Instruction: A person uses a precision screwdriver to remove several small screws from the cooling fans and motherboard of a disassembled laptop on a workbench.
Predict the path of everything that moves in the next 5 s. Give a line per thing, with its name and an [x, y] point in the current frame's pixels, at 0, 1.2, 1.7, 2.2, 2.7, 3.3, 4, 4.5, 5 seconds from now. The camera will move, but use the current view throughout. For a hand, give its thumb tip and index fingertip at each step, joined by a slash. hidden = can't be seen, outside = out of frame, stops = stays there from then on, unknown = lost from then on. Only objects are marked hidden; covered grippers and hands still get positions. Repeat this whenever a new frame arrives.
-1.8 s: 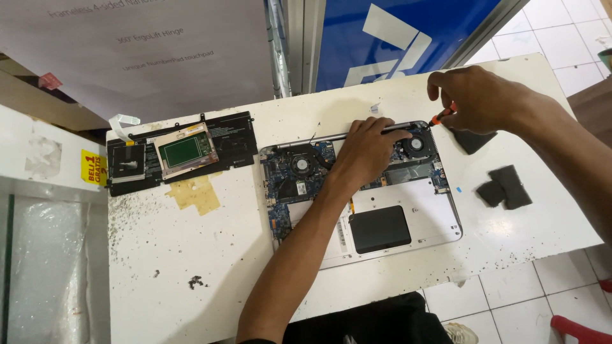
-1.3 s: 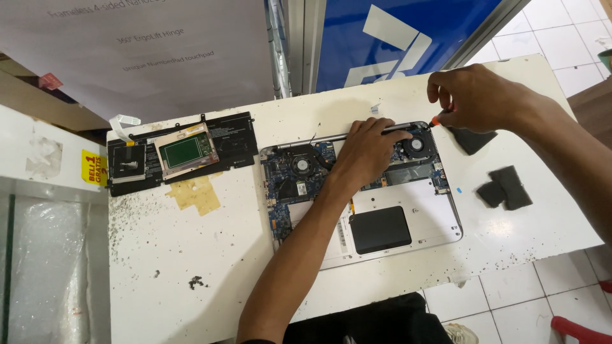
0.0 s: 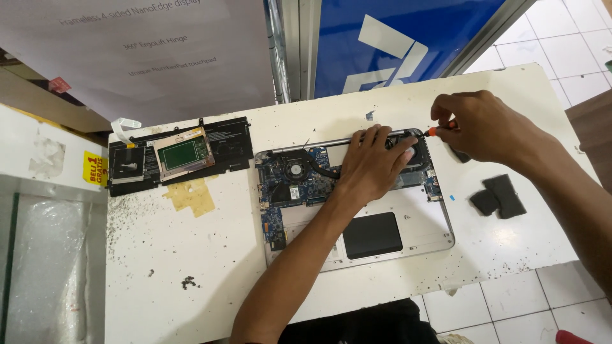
orange and black precision screwdriver: [449, 126] [465, 156] [469, 134] [478, 138] [473, 137] [480, 140] [467, 136] [470, 135] [473, 136]
left hand: [407, 152]/[412, 138] [406, 150]/[408, 135] [403, 146]/[405, 143] [417, 142]/[416, 137] [413, 140]/[419, 136] [419, 133]/[420, 131] [409, 134]/[421, 135] stops
right hand: [438, 132]/[439, 122] [449, 156]/[461, 150] [471, 127]/[478, 130] [490, 126]/[492, 133] [467, 129]/[489, 130] [476, 129]/[499, 132] [474, 126]/[487, 124] [477, 126]/[490, 124] [479, 128]/[493, 125]

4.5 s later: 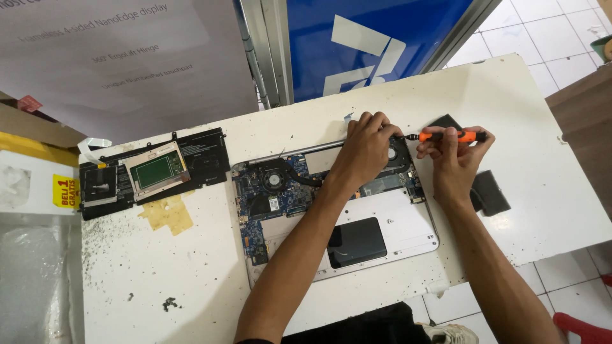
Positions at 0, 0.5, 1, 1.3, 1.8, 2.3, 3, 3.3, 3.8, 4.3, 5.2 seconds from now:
orange and black precision screwdriver: [447, 137] [450, 138] [443, 125] [431, 113] [429, 108] [439, 113] [440, 128] stops
left hand: [385, 137]/[398, 136] [385, 137]/[398, 137] [395, 141]/[391, 136] [397, 138]/[392, 135] [402, 137]/[391, 131] [402, 136]/[387, 132] [398, 139]/[389, 130] [400, 138]/[389, 130] [399, 139]/[387, 131] [399, 141]/[389, 130] [391, 134]/[391, 129]
right hand: [453, 127]/[466, 124] [454, 129]/[469, 125] [436, 117]/[455, 119] [419, 117]/[440, 111] [419, 113]/[442, 111] [427, 117]/[451, 111] [435, 127]/[461, 138] [430, 130]/[436, 117] [431, 127]/[459, 145] [438, 133]/[440, 129] [438, 136]/[441, 124]

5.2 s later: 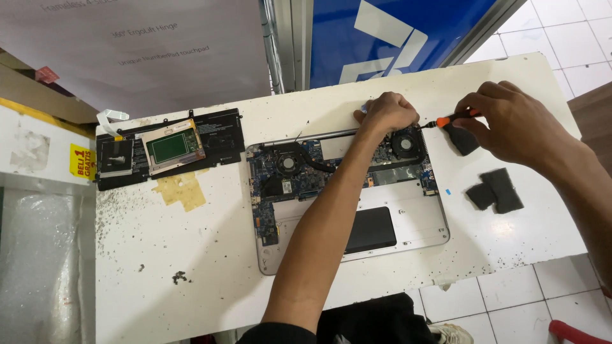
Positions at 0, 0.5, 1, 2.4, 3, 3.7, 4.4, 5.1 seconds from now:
orange and black precision screwdriver: [456, 117] [458, 116] [470, 123] [406, 179] [488, 174] [486, 186] stops
left hand: [409, 121]/[410, 117] [411, 124]/[412, 120] [390, 88]/[408, 102] [153, 292]/[144, 283] [199, 271]/[180, 256] [352, 177]/[363, 181] [356, 165]/[366, 165] [360, 149]/[380, 137]
right hand: [459, 124]/[463, 113] [461, 124]/[465, 112] [478, 125]/[476, 123] [416, 180]/[413, 194] [493, 181]/[492, 175] [492, 186]/[483, 187] [491, 186]/[483, 186] [486, 186]/[481, 183]

